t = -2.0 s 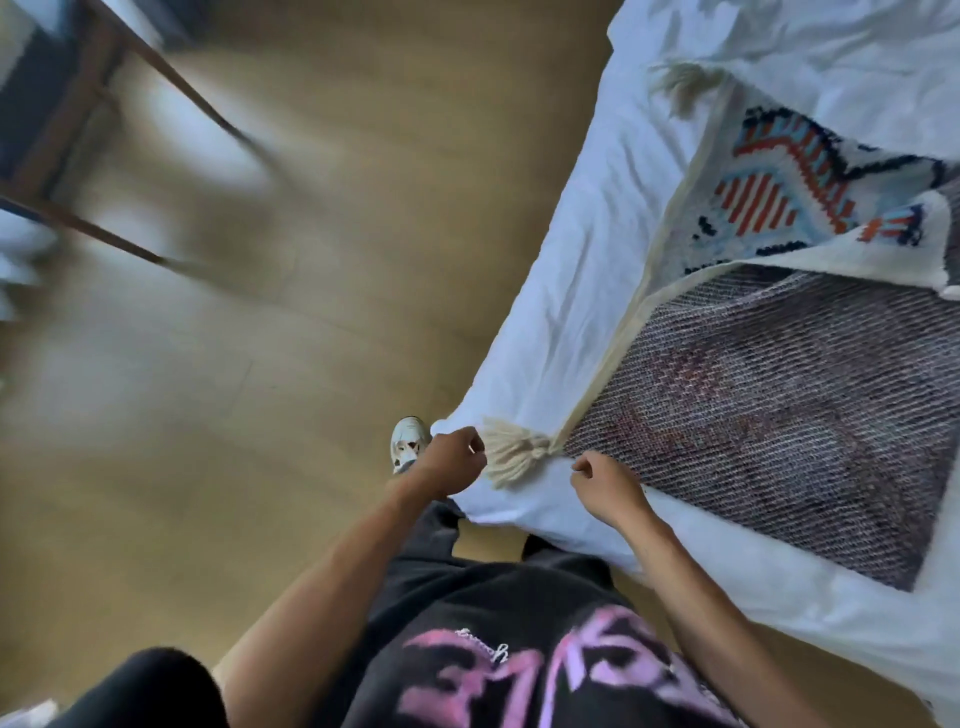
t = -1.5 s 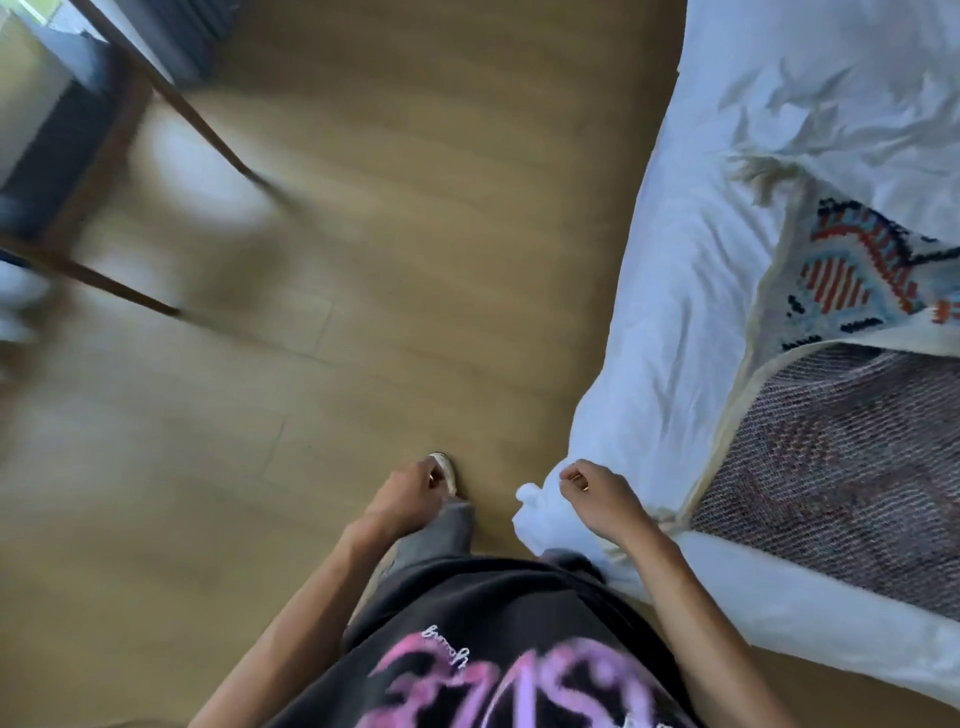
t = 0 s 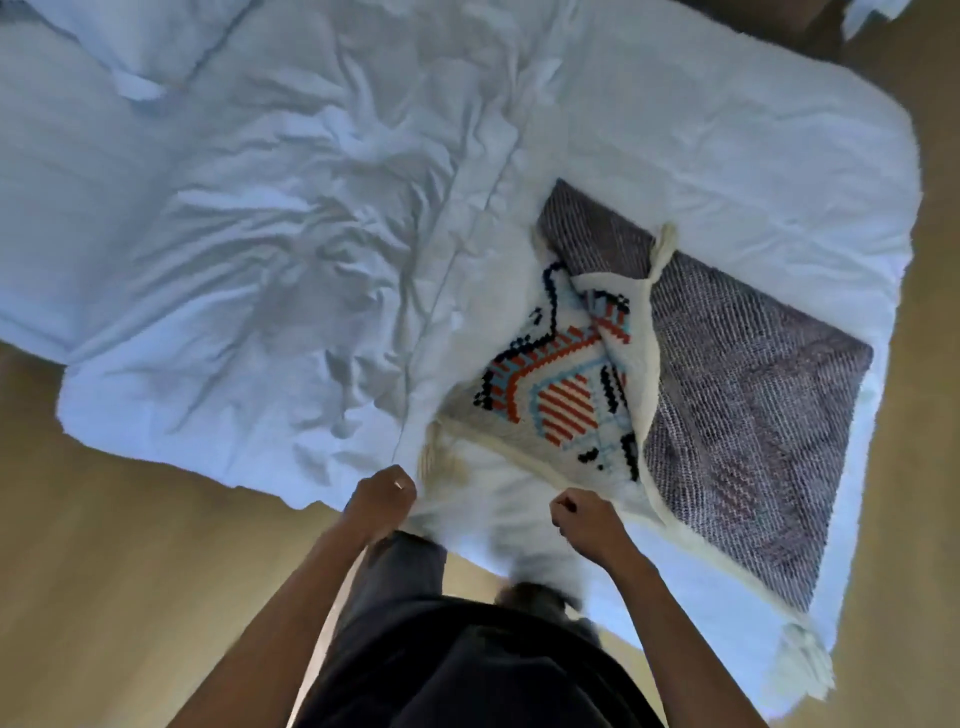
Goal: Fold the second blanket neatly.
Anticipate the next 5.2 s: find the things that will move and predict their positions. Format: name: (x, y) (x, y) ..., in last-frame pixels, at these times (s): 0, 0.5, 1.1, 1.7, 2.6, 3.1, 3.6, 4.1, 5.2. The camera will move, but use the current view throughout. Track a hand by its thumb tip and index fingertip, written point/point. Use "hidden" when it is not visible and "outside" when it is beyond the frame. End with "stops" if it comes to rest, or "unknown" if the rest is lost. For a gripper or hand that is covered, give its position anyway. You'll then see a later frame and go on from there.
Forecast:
patterned knit blanket with cream tassels: (682, 398) (682, 398) (674, 362) (664, 368) (659, 384) (666, 387) (659, 394) (673, 391) (666, 387)
left hand: (403, 490)/(411, 495) (457, 384)/(456, 374) (471, 383)/(470, 378) (454, 396)/(452, 391) (419, 413)/(423, 407) (560, 352)/(567, 329) (605, 360)/(638, 343) (508, 359)/(517, 338) (425, 435)/(437, 426)
right hand: (555, 505)/(557, 522) (518, 375)/(513, 381) (520, 338)/(508, 326) (507, 344)/(499, 327) (491, 439)/(483, 423) (611, 399)/(624, 381) (615, 395)/(618, 380) (593, 402)/(590, 397) (538, 470)/(532, 462)

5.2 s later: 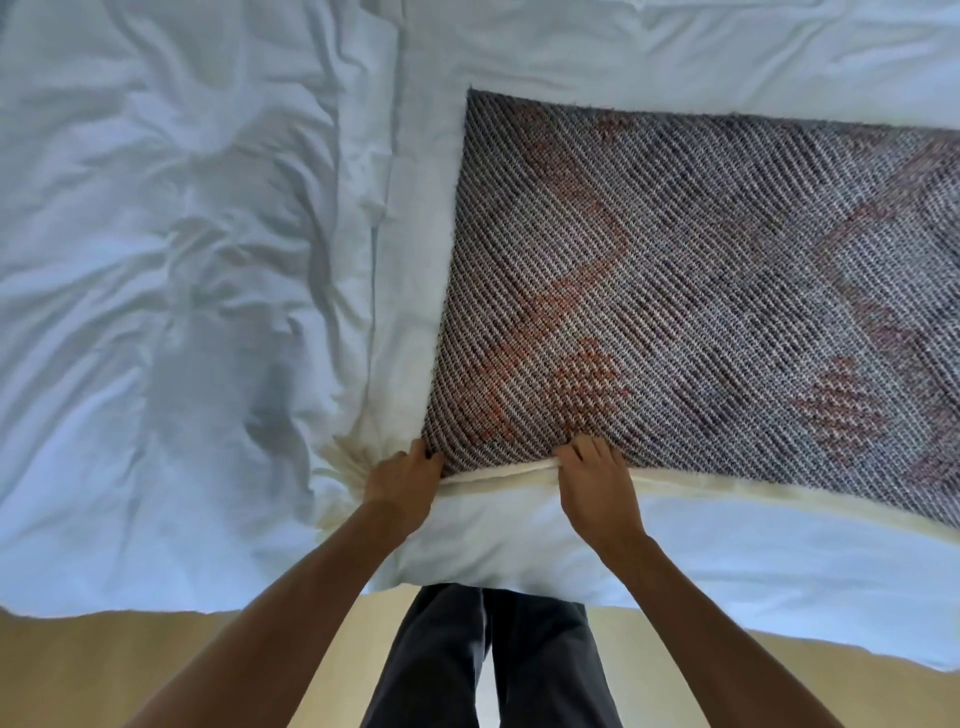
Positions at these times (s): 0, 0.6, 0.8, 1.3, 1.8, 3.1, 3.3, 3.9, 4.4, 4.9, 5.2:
patterned knit blanket with cream tassels: (713, 300) (719, 303) (722, 306) (731, 302) (746, 299) (782, 313) (825, 308) (700, 295) (609, 286) (581, 282) (585, 278)
left hand: (419, 480)/(432, 460) (485, 483)/(493, 440) (550, 476)/(559, 436) (675, 474)/(685, 438) (729, 496)/(727, 466) outside/(952, 438) outside (754, 273)/(747, 278) (535, 271)/(531, 277) (473, 274)/(472, 281) (454, 334)/(450, 343)
right hand: (579, 478)/(567, 470) (631, 508)/(609, 465) (704, 516)/(681, 466) (832, 512)/(814, 474) (886, 522)/(866, 492) outside outside (720, 456)/(721, 447) (530, 442)/(535, 426) (451, 440)/(460, 425) (482, 436)/(466, 421)

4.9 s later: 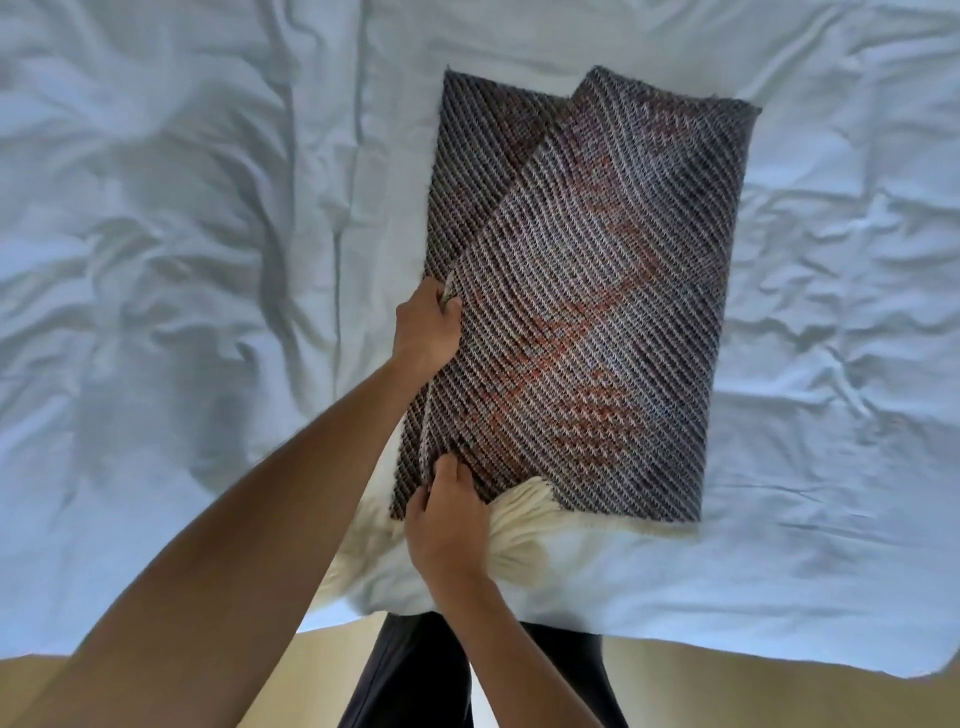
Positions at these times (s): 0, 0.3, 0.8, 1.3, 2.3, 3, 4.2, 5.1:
left hand: (449, 293)/(448, 301) (428, 362)/(424, 372) (402, 532)/(400, 522) (408, 508)/(410, 491) (526, 225)/(510, 220) (456, 120)/(443, 131) (517, 142)/(518, 75) (504, 135)/(515, 84)
right hand: (424, 483)/(434, 463) (459, 477)/(441, 459) (438, 445)/(400, 416) (421, 418)/(396, 398) (570, 137)/(558, 104) (588, 160)/(594, 116) (644, 154)/(666, 100) (719, 155)/(723, 128)

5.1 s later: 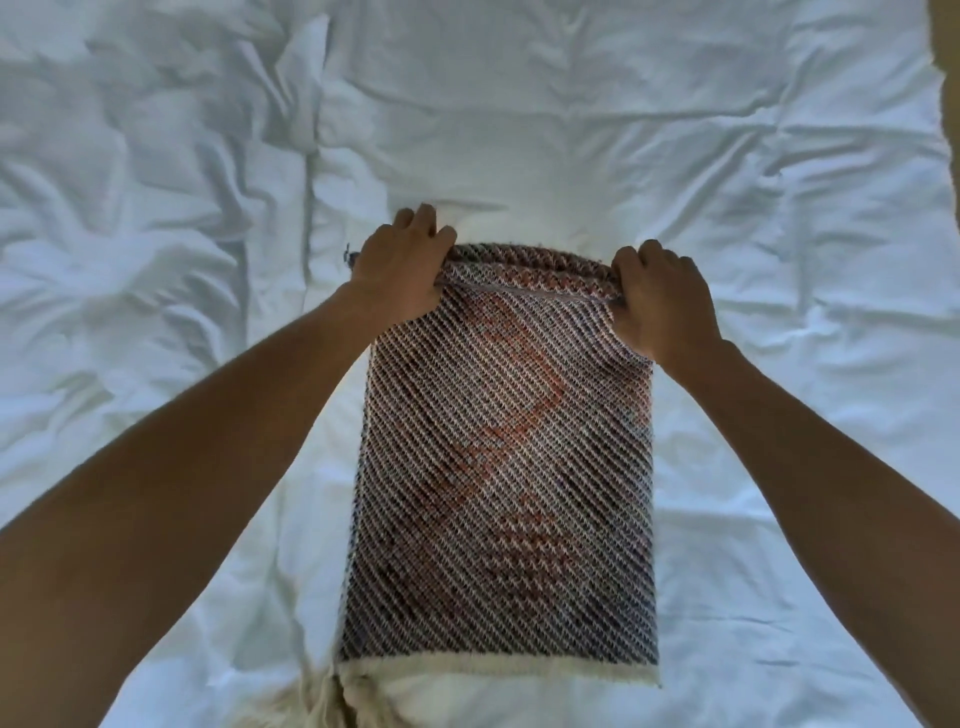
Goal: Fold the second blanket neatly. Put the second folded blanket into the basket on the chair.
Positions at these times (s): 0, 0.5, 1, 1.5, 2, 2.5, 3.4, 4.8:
patterned knit blanket with cream tassels: (507, 450) (502, 526) (502, 559) (499, 559) (503, 548) (500, 550) (505, 551) outside
left hand: (427, 285)/(434, 240) (391, 543)/(406, 493) (394, 684)/(407, 623) (496, 518)/(468, 456) (429, 492)/(394, 443) (463, 552)/(433, 493) (403, 563)/(349, 523) outside
right hand: (630, 294)/(631, 270) (664, 559)/(649, 501) (623, 687)/(606, 650) (511, 519)/(540, 461) (579, 506)/(611, 461) (549, 535)/(588, 483) (602, 567)/(660, 534) outside/(542, 726)

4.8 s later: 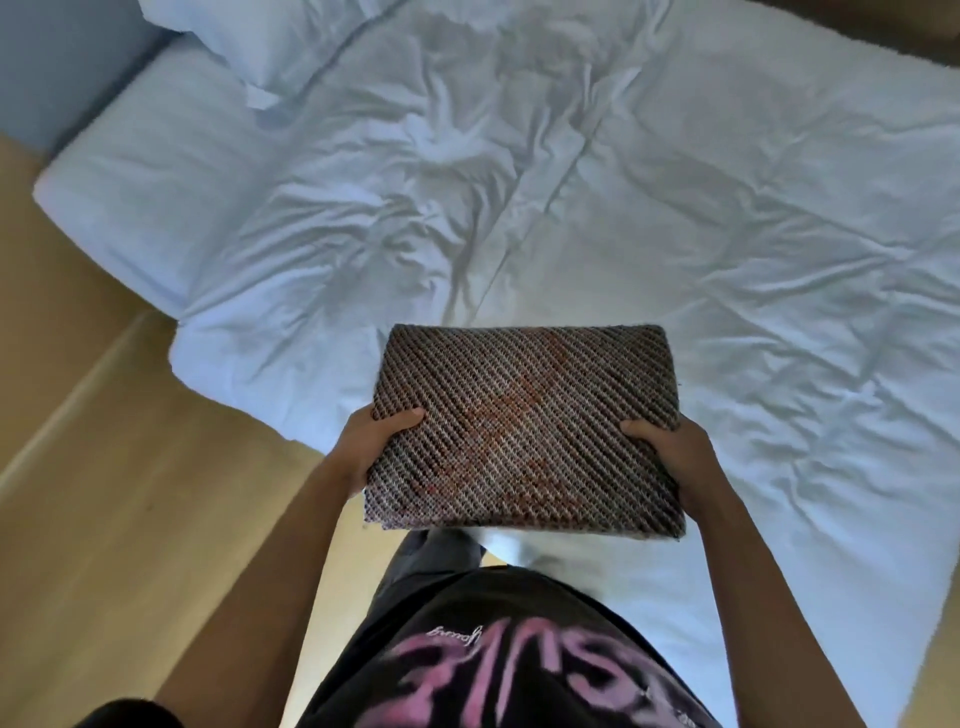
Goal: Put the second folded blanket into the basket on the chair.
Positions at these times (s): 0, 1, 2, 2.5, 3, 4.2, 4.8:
patterned knit blanket with cream tassels: (526, 428) outside outside outside outside outside outside
left hand: (423, 416)/(419, 412) outside outside outside outside outside outside
right hand: (618, 420)/(629, 407) outside outside outside outside outside outside

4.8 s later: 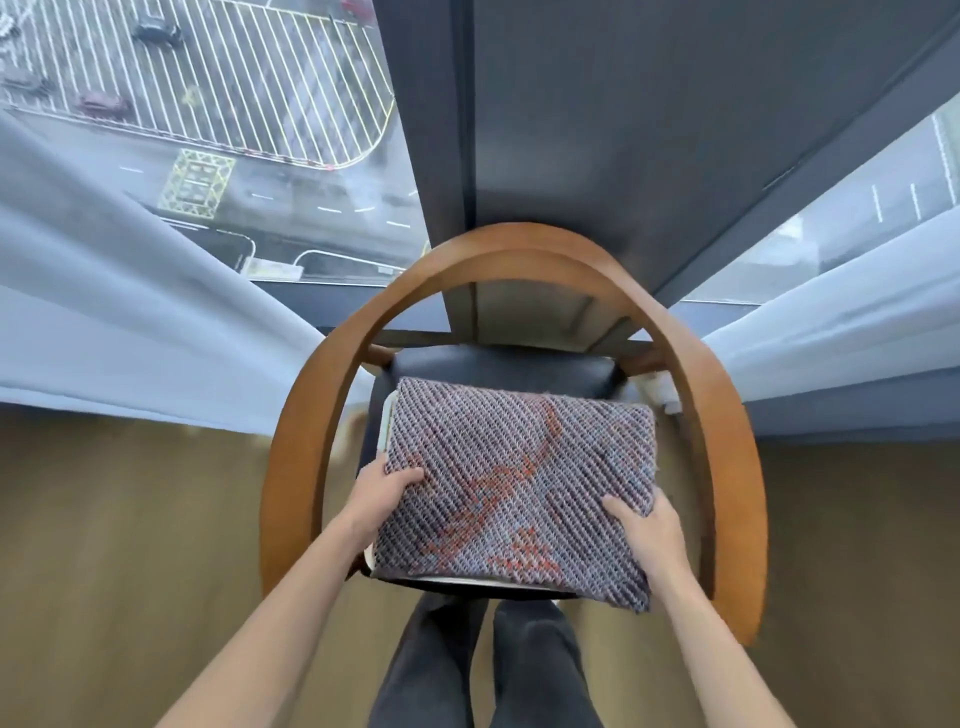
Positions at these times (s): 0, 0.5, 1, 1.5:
left hand: (420, 468)/(419, 457) (453, 471)/(433, 419) (460, 485)/(450, 437) (482, 514)/(482, 459)
right hand: (604, 495)/(620, 483) (568, 471)/(589, 438) (536, 480)/(553, 441) (486, 501)/(494, 460)

